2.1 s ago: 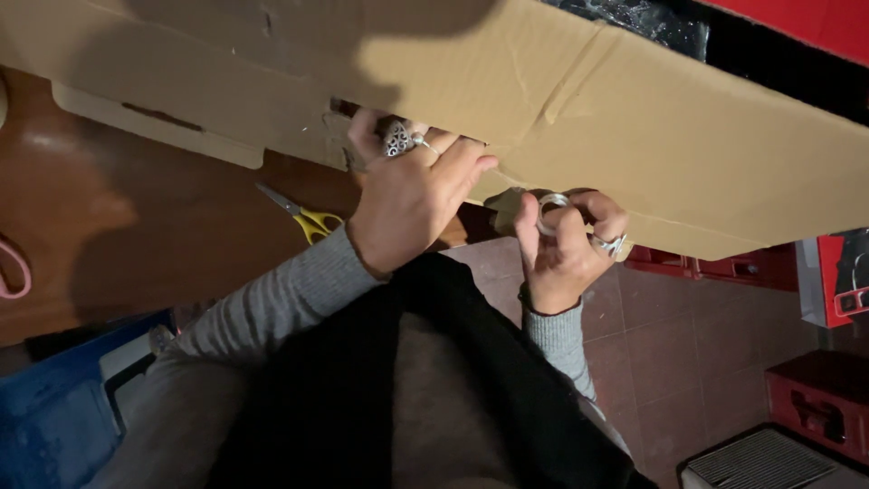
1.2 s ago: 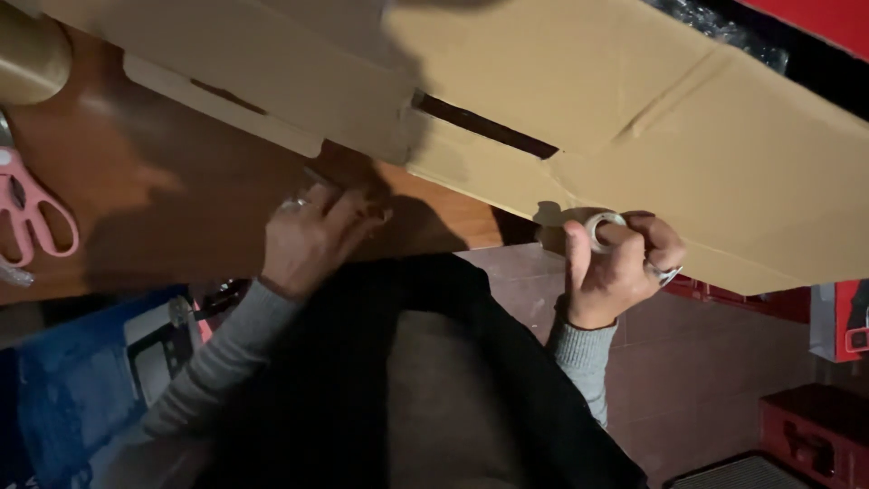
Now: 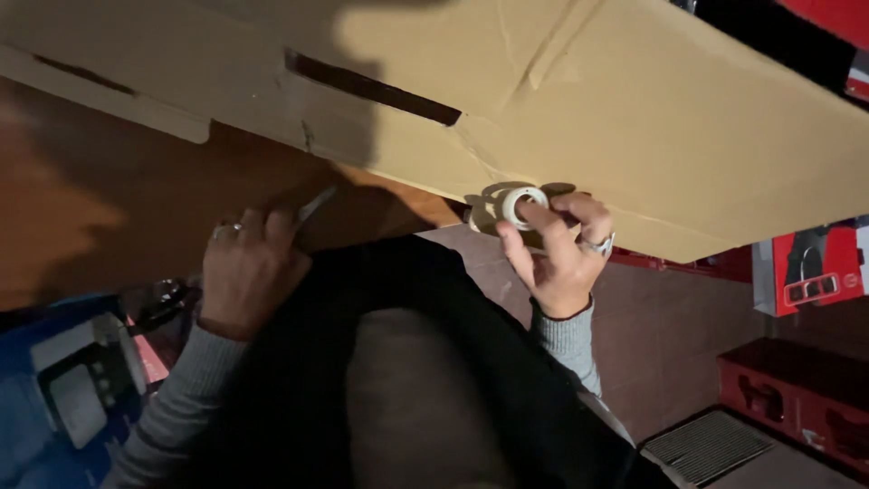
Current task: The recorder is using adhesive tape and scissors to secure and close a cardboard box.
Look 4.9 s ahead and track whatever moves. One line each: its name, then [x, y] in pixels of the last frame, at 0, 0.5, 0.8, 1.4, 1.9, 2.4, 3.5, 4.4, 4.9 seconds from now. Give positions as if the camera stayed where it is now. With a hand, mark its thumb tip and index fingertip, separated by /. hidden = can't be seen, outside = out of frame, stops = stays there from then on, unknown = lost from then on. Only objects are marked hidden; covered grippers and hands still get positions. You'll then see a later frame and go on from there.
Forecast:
yellow-handled scissors: [304, 215] [420, 229] [425, 253] [474, 259] [492, 255] [502, 260] [448, 310] [567, 234] [563, 234]
small white tape roll: [524, 206] [522, 208] [519, 209] [498, 222] [510, 219] [521, 221] [521, 215] [518, 216] [518, 226]
left hand: [295, 242]/[281, 227] [398, 246]/[405, 213] [418, 262]/[421, 238] [459, 268]/[471, 258] [484, 257]/[499, 256] [497, 269]/[512, 260] [447, 252]/[513, 203] [469, 276]/[510, 216] [473, 280]/[515, 225]
right hand: [502, 218]/[530, 207] [509, 225]/[527, 212] [507, 226]/[526, 213] [486, 240]/[507, 228] [507, 284]/[513, 270] [490, 317]/[494, 259] [467, 333]/[456, 293] [593, 277]/[581, 236] [575, 273]/[571, 247]

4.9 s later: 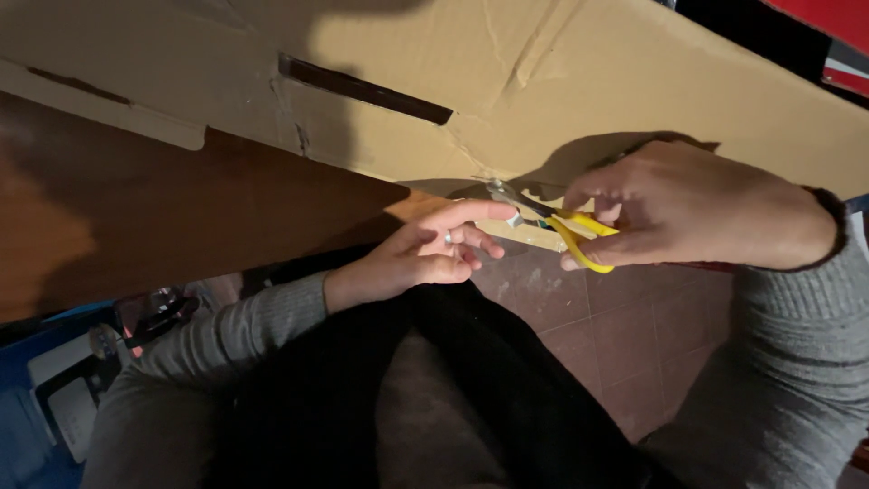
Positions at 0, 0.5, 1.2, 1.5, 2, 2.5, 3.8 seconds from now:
yellow-handled scissors: [555, 219] [560, 207] [570, 271] [446, 271] [323, 179] [354, 214] [354, 214]
small white tape roll: [512, 216] [508, 220] [477, 234] [391, 197] [389, 209] [420, 233] [442, 221]
left hand: [468, 271]/[509, 216] [470, 264]/[502, 228] [463, 261]/[478, 186] [395, 231]/[376, 178] [375, 230]/[384, 188] [402, 256]/[425, 219] [419, 253]/[428, 239]
right hand: [569, 260]/[564, 236] [581, 243]/[593, 228] [555, 310]/[568, 259] [447, 306]/[463, 278] [360, 234]/[353, 224] [414, 263]/[432, 231] [426, 247]/[446, 234]

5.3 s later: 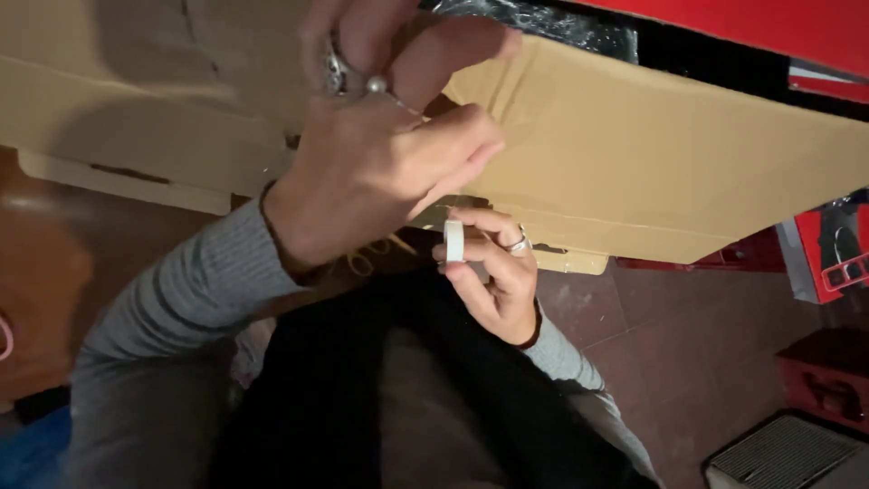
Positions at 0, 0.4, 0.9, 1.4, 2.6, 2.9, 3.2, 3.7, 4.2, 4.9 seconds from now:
small white tape roll: [454, 240] [471, 230] [470, 227] [470, 225] [467, 220] [467, 220] [466, 219] [466, 217] [466, 206] [461, 203]
large cardboard box: [455, 129] [461, 131] [453, 133] [451, 132] [445, 128] [445, 129] [443, 128] [441, 125] [438, 128] [411, 119]
left hand: [466, 157]/[463, 143] [462, 126]/[472, 122] [457, 132]/[455, 123] [462, 129]/[463, 114] [464, 134]/[482, 42] [463, 132]/[471, 72] [471, 129]/[466, 70] [472, 144]/[479, 39] [443, 110]/[469, 44] [467, 245]/[450, 199]
right hand: [445, 265]/[446, 251] [463, 250]/[459, 240] [463, 249]/[463, 237] [464, 244]/[463, 233] [461, 241]/[463, 229] [460, 240]/[461, 228] [459, 239]/[460, 227] [459, 237]/[460, 224] [459, 231]/[462, 215] [453, 238]/[458, 212]

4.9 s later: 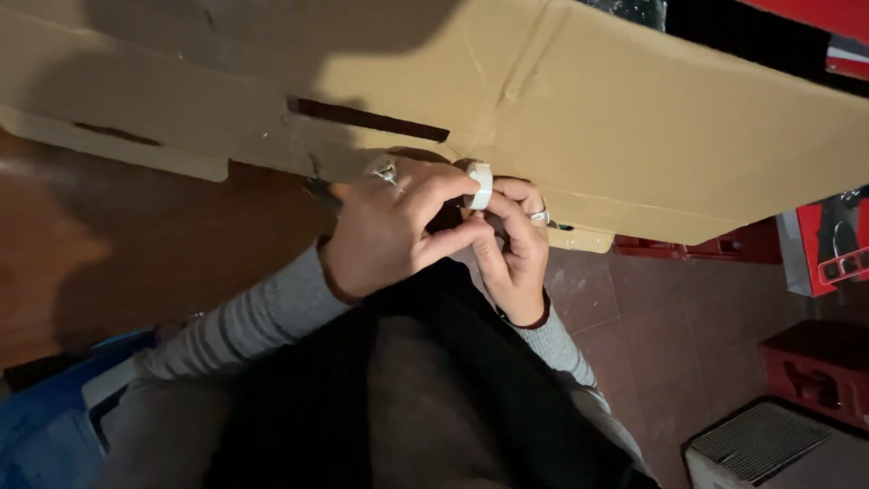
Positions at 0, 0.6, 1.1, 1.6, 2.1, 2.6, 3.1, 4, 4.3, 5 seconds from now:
yellow-handled scissors: [329, 197] [345, 208] [427, 226] [518, 246] [563, 167] [555, 171] hidden hidden hidden [417, 239]
small white tape roll: [479, 186] [482, 178] [472, 173] [465, 168] [472, 178] [465, 199] [454, 206] [473, 219] [479, 218] [471, 209]
left hand: [484, 229]/[469, 181] [479, 206]/[470, 178] [471, 203]/[462, 174] [461, 198]/[459, 150] [465, 205]/[468, 155] [458, 226]/[458, 176] [437, 231]/[443, 210] [449, 252]/[459, 230] [439, 242]/[443, 216] [447, 222]/[446, 188]
right hand: [468, 222]/[475, 195] [460, 194]/[437, 176] [421, 217]/[403, 193] [543, 273]/[559, 247] [602, 188]/[587, 152] [574, 192]/[588, 160] [420, 242]/[405, 228] [456, 251]/[475, 221] [464, 242]/[480, 226] [461, 236]/[475, 221]

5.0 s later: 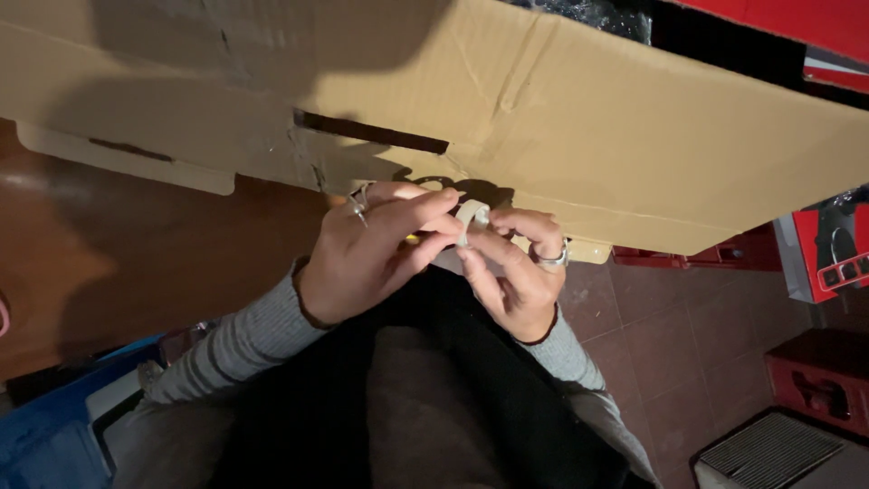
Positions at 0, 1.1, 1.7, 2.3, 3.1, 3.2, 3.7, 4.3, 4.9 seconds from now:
small white tape roll: [471, 221] [529, 211] [523, 214] [519, 204] stops
left hand: [448, 234]/[447, 202] [448, 171]/[420, 181] [449, 171]/[424, 172] [445, 156]/[396, 157] [464, 191]/[425, 116] [464, 179]/[431, 114] [471, 160]/[433, 152] [467, 176]/[433, 143] [457, 162]/[433, 150]
right hand: [462, 247]/[475, 233] [498, 174]/[531, 191] [491, 175]/[529, 187] [492, 165]/[527, 176] [486, 162]/[524, 173] [487, 161]/[523, 174] [483, 167]/[522, 182] [480, 171]/[518, 183] [487, 170]/[520, 182]

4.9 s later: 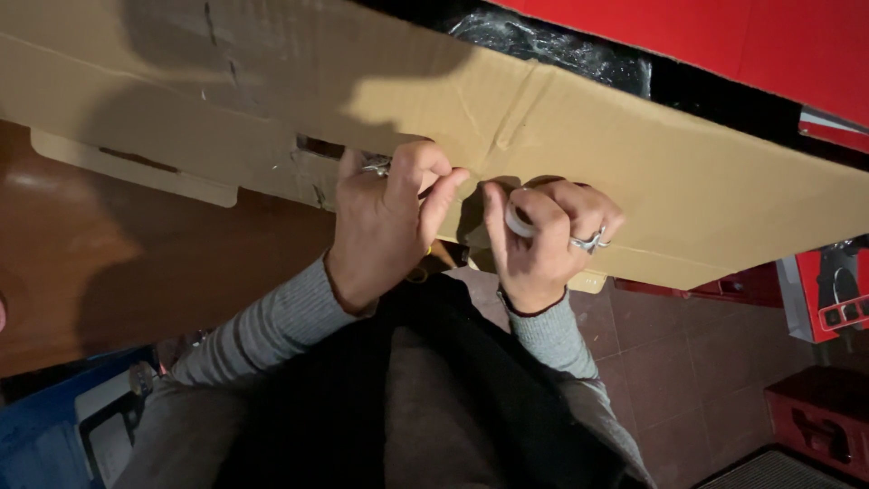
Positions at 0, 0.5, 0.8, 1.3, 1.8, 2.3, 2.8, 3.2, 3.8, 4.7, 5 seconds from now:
yellow-handled scissors: [420, 266] [420, 266] [420, 266] [420, 266] [420, 266] [420, 266] [419, 269] [419, 270] [419, 272] [513, 218] [512, 216]
small white tape roll: [521, 215] [521, 214] [521, 215] [525, 219] [509, 217] [535, 191] [523, 185] [514, 188] [506, 184] [515, 185] [519, 189]
large cardboard box: [445, 137] [444, 137] [444, 139] [447, 142] [445, 140] [454, 120] stops
left hand: [460, 173]/[437, 161] [428, 173]/[425, 162] [418, 183]/[412, 183] [441, 198]/[449, 183] [458, 207]/[462, 185] [508, 212]/[534, 194] [482, 197]/[508, 180] [485, 202]/[501, 186] [474, 209]/[493, 179] [488, 216]/[510, 182] [501, 211]/[506, 179]
right hand: [489, 182]/[520, 194] [490, 182]/[523, 193] [491, 185]/[526, 195] [493, 187]/[527, 198] [492, 196]/[519, 199] [533, 185]/[559, 187] [427, 268]/[413, 255] [427, 251]/[420, 224] [449, 279]/[430, 252] [489, 228]/[523, 218] [503, 226]/[525, 221]

